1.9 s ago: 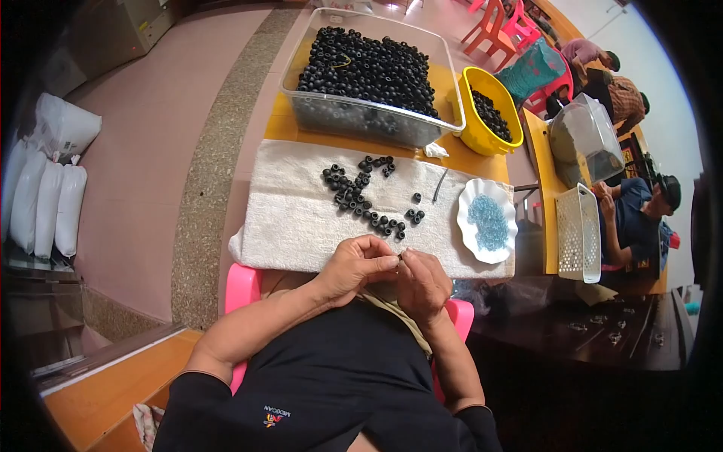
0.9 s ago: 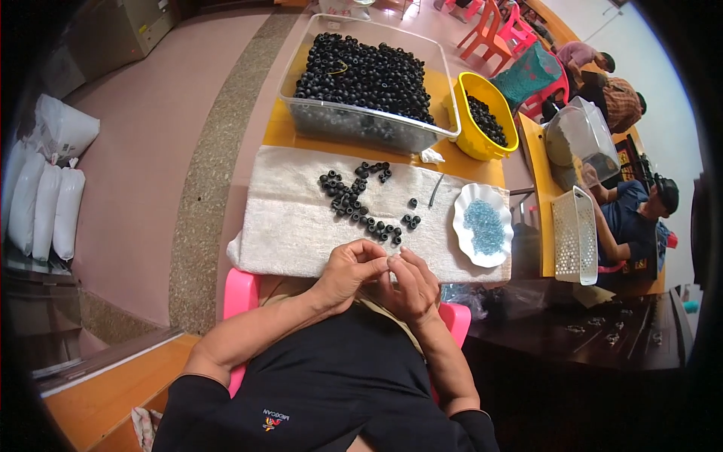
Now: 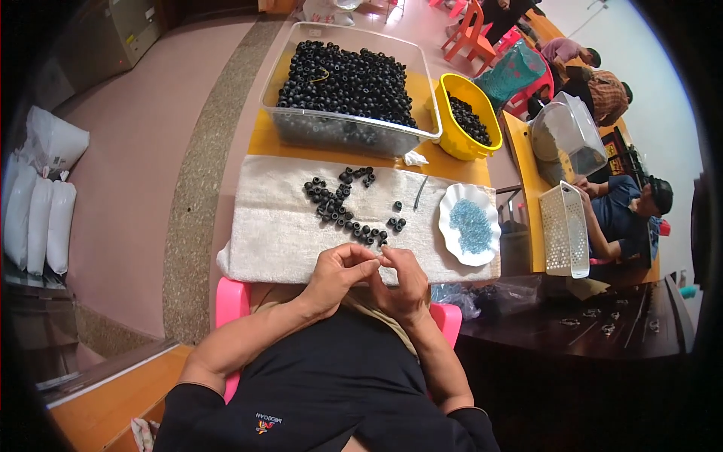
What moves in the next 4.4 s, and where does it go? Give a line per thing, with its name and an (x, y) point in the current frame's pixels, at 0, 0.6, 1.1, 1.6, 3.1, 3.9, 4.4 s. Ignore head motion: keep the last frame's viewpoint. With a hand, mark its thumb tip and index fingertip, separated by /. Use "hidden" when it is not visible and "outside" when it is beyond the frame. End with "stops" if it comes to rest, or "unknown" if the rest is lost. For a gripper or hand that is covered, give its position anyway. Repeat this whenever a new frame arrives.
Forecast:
black bead: (398, 206) (398, 206) (398, 206) (398, 206) (371, 257) stops
right hand: (375, 268)/(386, 247) (489, 135)/(494, 127) (381, 194)/(380, 185) (410, 210)/(406, 201) (457, 231)/(458, 223) (456, 234)/(454, 230) (450, 240)/(450, 236)

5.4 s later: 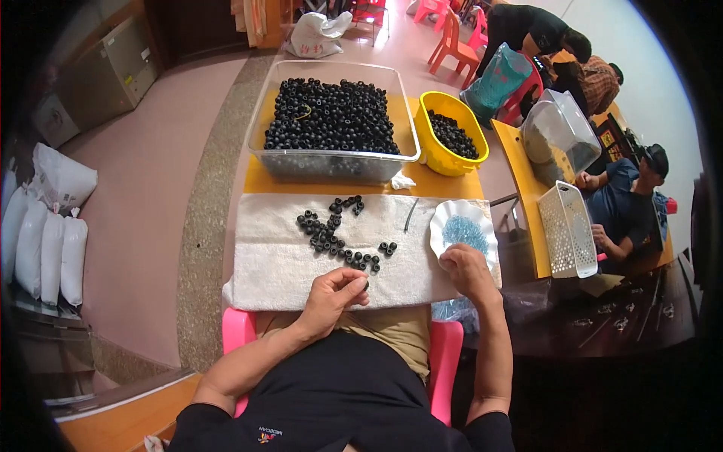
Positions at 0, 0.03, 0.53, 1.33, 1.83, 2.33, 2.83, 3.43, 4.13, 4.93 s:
black bead: (366, 285) (366, 285) (368, 288) (371, 293) (417, 271) (457, 249) (459, 252) stops
right hand: (449, 261)/(448, 261) (449, 261)/(449, 261) (452, 262)/(448, 256) (454, 257)/(456, 255) (457, 251)/(460, 249) (460, 249)/(463, 245) (461, 254)/(465, 250) stops

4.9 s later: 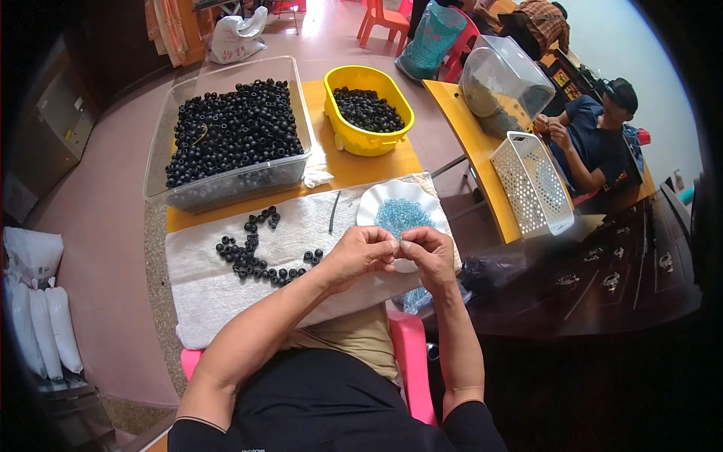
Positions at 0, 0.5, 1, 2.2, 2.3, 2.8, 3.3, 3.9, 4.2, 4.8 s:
left hand: (396, 241)/(396, 247) (398, 245)/(399, 250) (397, 247)/(398, 252) (392, 250)/(389, 249) (392, 250)/(389, 250) (391, 249)/(389, 244) (392, 250)/(391, 246) (394, 251)/(391, 249) (392, 252)/(389, 249) (380, 277)/(378, 275)

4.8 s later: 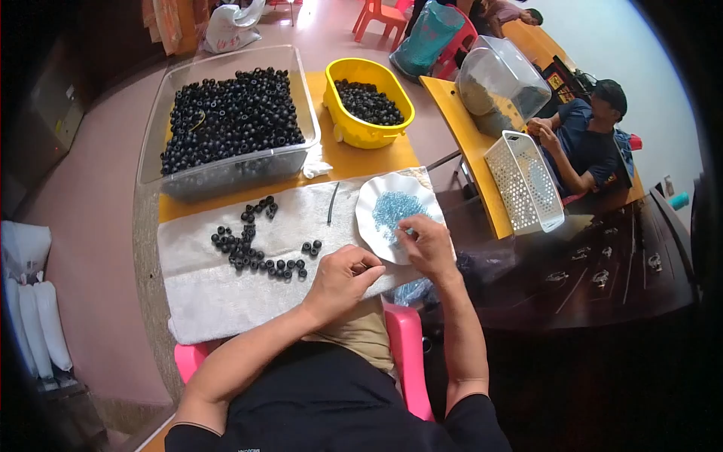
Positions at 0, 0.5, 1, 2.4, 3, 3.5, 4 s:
left hand: (379, 269)/(376, 267) (368, 280)/(366, 279) (366, 282)/(363, 281) (359, 283)/(357, 281) (354, 268)/(359, 269) (353, 273)/(358, 278) (349, 276)/(351, 281)
right hand: (403, 234)/(404, 226) (409, 252)/(410, 244) (404, 247)/(405, 243) (406, 248)/(403, 244) (383, 262)/(380, 258) (363, 273)/(362, 268) (358, 284)/(364, 274)

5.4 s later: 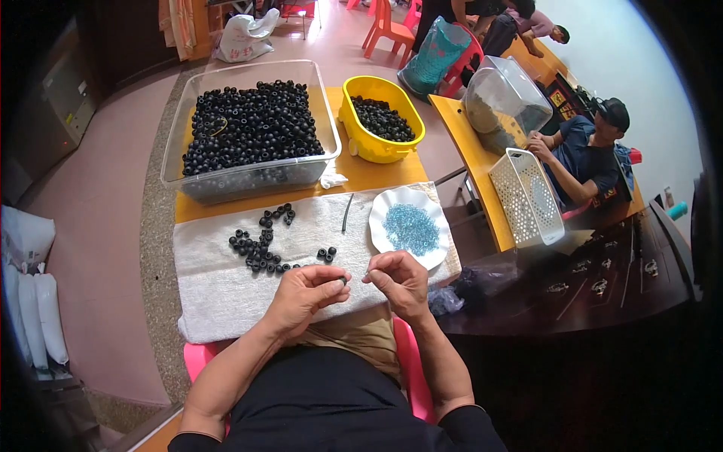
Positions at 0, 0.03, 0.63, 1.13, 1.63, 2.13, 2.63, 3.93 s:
black bead: (343, 280) (343, 280) (338, 284) (336, 284) (332, 283) (335, 292) (333, 281) (325, 271)
left hand: (338, 283)/(344, 273) (337, 282)/(344, 273) (333, 287)/(335, 277) (330, 286)/(330, 276) (329, 285)/(328, 273) (332, 297)/(327, 278) (326, 283)/(329, 275) (324, 279)/(321, 268)
right hand: (372, 275)/(376, 267) (373, 275)/(376, 267) (362, 281)/(365, 275) (346, 294)/(339, 279) (344, 293)/(334, 277) (345, 300)/(335, 287) (343, 298)/(336, 284) (333, 275)/(332, 270)

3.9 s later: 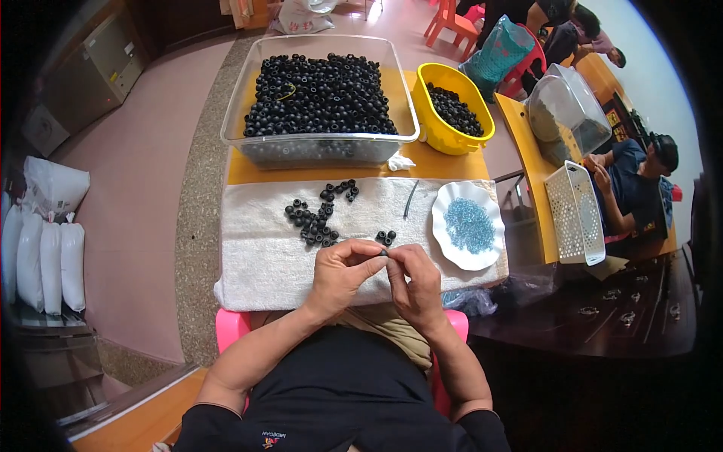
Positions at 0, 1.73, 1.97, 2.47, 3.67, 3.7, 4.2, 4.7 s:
black bead: (384, 254) (381, 256) (373, 254) (370, 258) (360, 248) (361, 247) (364, 252) (367, 256)
left hand: (382, 262)/(381, 250) (375, 262)/(377, 251) (370, 263)/(371, 254) (365, 265)/(367, 257) (356, 253)/(358, 245) (356, 254)/(358, 245) (361, 259)/(360, 251) (366, 264)/(365, 255)
right hand: (391, 260)/(391, 254) (388, 265)/(385, 249) (377, 266)/(375, 253) (376, 264)/(374, 254) (377, 230)/(379, 226) (374, 229)/(376, 226) (392, 227)/(390, 223) (458, 224)/(458, 217)

